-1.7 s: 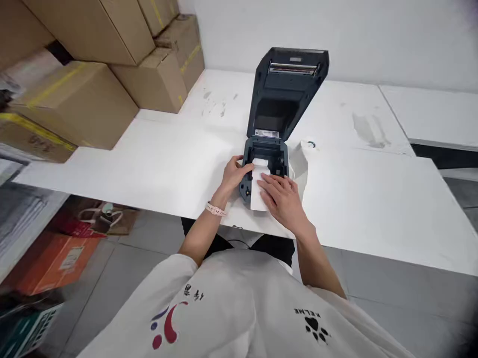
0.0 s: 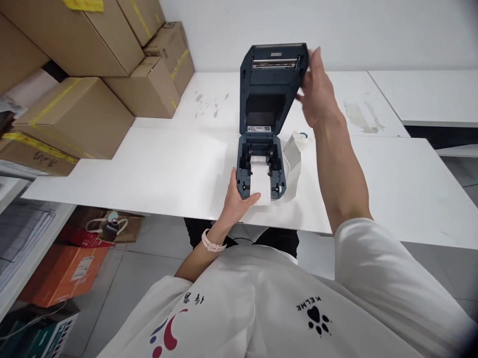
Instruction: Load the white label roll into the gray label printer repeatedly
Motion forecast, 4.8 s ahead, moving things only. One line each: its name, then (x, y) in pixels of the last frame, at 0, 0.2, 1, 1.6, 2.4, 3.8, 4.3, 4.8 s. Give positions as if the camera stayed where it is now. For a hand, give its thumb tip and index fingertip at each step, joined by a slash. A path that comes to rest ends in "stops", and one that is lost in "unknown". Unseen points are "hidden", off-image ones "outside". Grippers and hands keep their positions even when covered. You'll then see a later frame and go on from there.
gray label printer: (262, 137) (262, 139) (263, 161) (262, 162) (260, 150) (261, 138) (261, 137) (262, 131)
small narrow white label roll: (258, 162) (258, 162) (258, 162) (258, 162) (258, 162) (331, 179) (317, 175) (317, 175)
large wide white label roll: (301, 140) (301, 140) (301, 140) (301, 140) (301, 140) (301, 140) (307, 138) (273, 142)
left hand: (261, 193)/(235, 167) (246, 185)/(227, 169) (244, 179)/(238, 173) (261, 199)/(252, 216) (244, 167)/(238, 156) (240, 162)/(238, 144) stops

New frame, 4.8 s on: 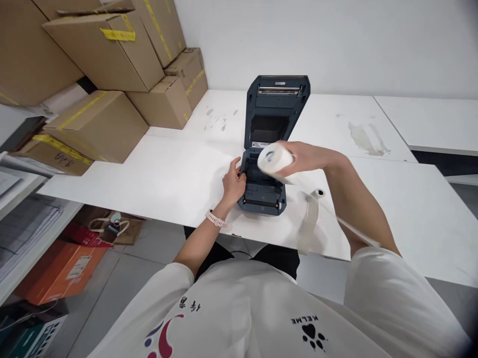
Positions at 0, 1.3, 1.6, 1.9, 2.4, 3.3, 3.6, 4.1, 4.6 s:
gray label printer: (266, 147) (264, 153) (264, 151) (265, 153) (265, 175) stops
large wide white label roll: (274, 160) (262, 172) stops
left hand: (242, 175)/(241, 158) (245, 172)/(240, 159) (254, 196)/(242, 177) (255, 197)/(237, 177) (239, 181)/(231, 174) (249, 214)/(242, 215) (264, 228)/(251, 235) (230, 200)/(234, 201) (238, 198)/(238, 184)
right hand: (271, 177)/(267, 160) (249, 213)/(248, 195) (269, 203)/(262, 183) (319, 71)/(308, 67) (279, 187)/(278, 181) (275, 193)/(285, 178) (271, 189)/(290, 169) (278, 192)/(288, 171) (284, 204)/(289, 183)

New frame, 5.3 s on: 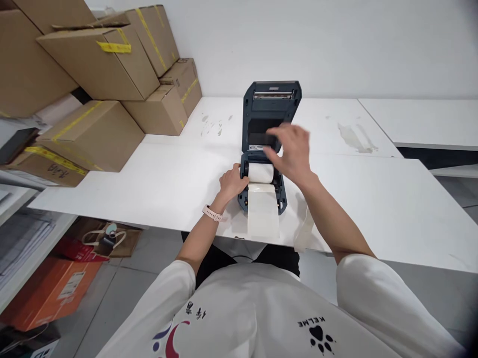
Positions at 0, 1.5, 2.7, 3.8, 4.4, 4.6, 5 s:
gray label printer: (263, 155) (262, 157) (262, 157) (261, 158) (264, 178) stops
small narrow white label roll: hidden (307, 190) (257, 178) stops
left hand: (245, 178)/(242, 167) (242, 179)/(241, 167) (250, 179)/(243, 165) (253, 201)/(241, 184) (240, 185)/(231, 181) (254, 191)/(233, 180) (245, 210)/(241, 210)
right hand: (261, 153)/(264, 134) (311, 200)/(300, 192) (253, 211)/(250, 196) (323, 96)/(315, 89) (272, 189)/(281, 170) stops

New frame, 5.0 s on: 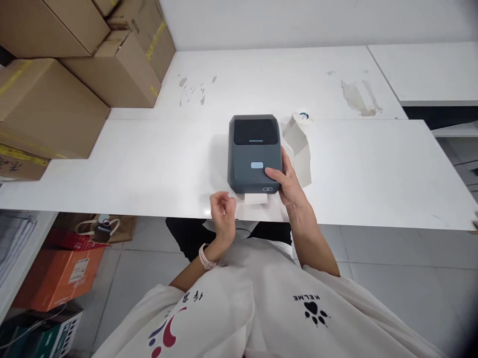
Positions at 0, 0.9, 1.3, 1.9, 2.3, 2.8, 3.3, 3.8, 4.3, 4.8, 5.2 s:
gray label printer: (255, 154) (255, 154) (255, 139) (253, 127) (253, 128) (251, 129) (251, 128) (251, 115) (252, 123) stops
small narrow white label roll: (251, 156) (251, 156) (251, 156) (250, 152) (312, 150) (325, 156) stops
large wide white label roll: (302, 120) (302, 120) (302, 120) (302, 120) (302, 120) (302, 120) (303, 118) (254, 137) (250, 147) stops
left hand: (236, 192)/(232, 191) (242, 197)/(244, 211) (228, 156)/(227, 149) (234, 158)/(230, 128) (233, 158)/(228, 129) (234, 157)/(229, 131) (233, 157)/(228, 131) (233, 157)/(224, 131) (233, 155)/(224, 131) (235, 151)/(228, 133) (235, 150)/(229, 133)
right hand: (266, 167)/(277, 139) (267, 164)/(281, 137) (304, 108)/(300, 85) (252, 155)/(243, 153) (305, 164)/(294, 152) (326, 154)/(322, 138) (299, 131)/(296, 126) (255, 151)/(248, 133) (249, 163)/(243, 147) (243, 188)/(240, 171) (242, 190)/(237, 172)

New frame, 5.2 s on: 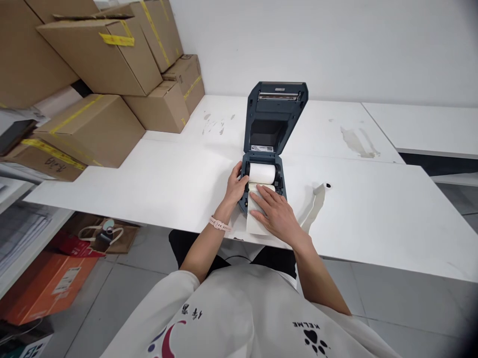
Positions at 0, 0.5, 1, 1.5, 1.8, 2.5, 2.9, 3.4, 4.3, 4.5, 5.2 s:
gray label printer: (264, 155) (265, 156) (267, 174) (265, 179) (266, 179) (265, 179) (266, 181) (268, 177) (265, 154) stops
large wide white label roll: (262, 173) (262, 173) hidden hidden hidden hidden hidden hidden (261, 173) (262, 175) (307, 160)
left hand: (248, 174)/(243, 160) (255, 202)/(239, 183) (230, 187)/(228, 179) (252, 190)/(244, 179) (249, 198)/(241, 186) (259, 224)/(250, 240) (236, 199)/(235, 188) (238, 188)/(238, 173) (245, 180)/(245, 168) stops
right hand: (251, 210)/(248, 194) (303, 111)/(304, 91) (264, 186)/(270, 161) (275, 195)/(284, 176) (276, 195)/(283, 178) (271, 190)/(293, 165) (275, 189)/(290, 167) (305, 189)/(297, 168) (255, 179)/(250, 158) (258, 187)/(246, 153) (302, 166)/(307, 140)

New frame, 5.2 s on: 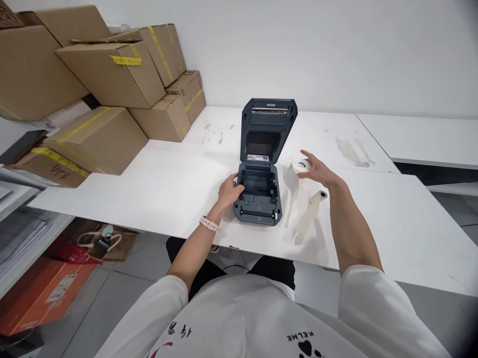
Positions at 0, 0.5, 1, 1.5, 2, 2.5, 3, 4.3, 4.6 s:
small narrow white label roll: (322, 196) (316, 194) (255, 183) (253, 187) (256, 189) stops
left hand: (241, 189)/(241, 175) (241, 188)/(240, 175) (242, 188)/(240, 175) (246, 187)/(241, 174) (251, 187)/(245, 175) stops
right hand: (296, 175)/(301, 150) (315, 200)/(309, 190) (253, 186)/(248, 180) (251, 206)/(247, 197) (250, 211)/(250, 206) (249, 216)/(249, 208) (245, 220)/(248, 209) (241, 223)/(248, 207) (241, 223)/(248, 207)

